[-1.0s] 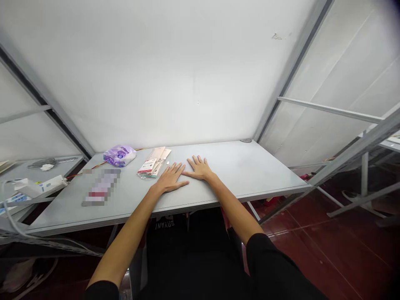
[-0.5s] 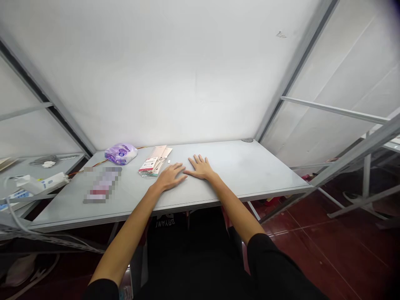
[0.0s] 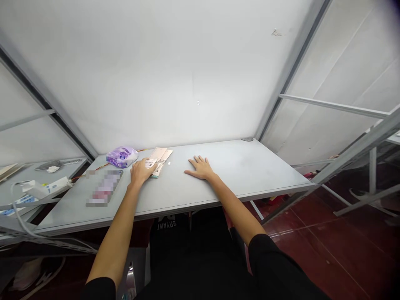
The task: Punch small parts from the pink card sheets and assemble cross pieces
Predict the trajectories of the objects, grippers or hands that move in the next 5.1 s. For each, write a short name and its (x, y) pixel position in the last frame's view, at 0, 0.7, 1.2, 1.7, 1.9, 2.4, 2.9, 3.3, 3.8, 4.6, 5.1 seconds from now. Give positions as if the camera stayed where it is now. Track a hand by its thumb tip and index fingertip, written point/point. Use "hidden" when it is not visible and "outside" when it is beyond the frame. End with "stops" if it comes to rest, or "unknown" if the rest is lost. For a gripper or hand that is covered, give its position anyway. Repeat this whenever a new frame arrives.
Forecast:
pink card sheet packet: (157, 160) (181, 157) (178, 156) (166, 151) (178, 155) (180, 155) (184, 158) (189, 160) (190, 160) (216, 159) (225, 157)
pink card sheet packet: hidden (148, 166) (148, 166) (148, 166) (148, 166) (148, 166) (148, 166) (148, 166) (148, 166) (154, 162) (158, 156)
small clear strip of metal parts: hidden (191, 163) (189, 163) (186, 168) stops
left hand: (156, 165)/(148, 160) (179, 164)/(176, 158) (177, 164)/(172, 157) (169, 161)/(163, 155) (176, 163)/(172, 157) (175, 162)/(173, 158) (179, 165)/(177, 161) (182, 167)/(181, 164) (182, 167)/(182, 163) (160, 168)/(154, 163) (165, 162)/(159, 157)
right hand: (185, 172)/(189, 161) (194, 159)/(195, 160) (196, 158)/(195, 158) (196, 160)/(195, 160) (191, 161)/(188, 153) (189, 165)/(187, 154) (188, 162)/(188, 160) (189, 162)/(192, 157) (190, 161)/(187, 161) (204, 157)/(209, 148) (202, 160)/(206, 151)

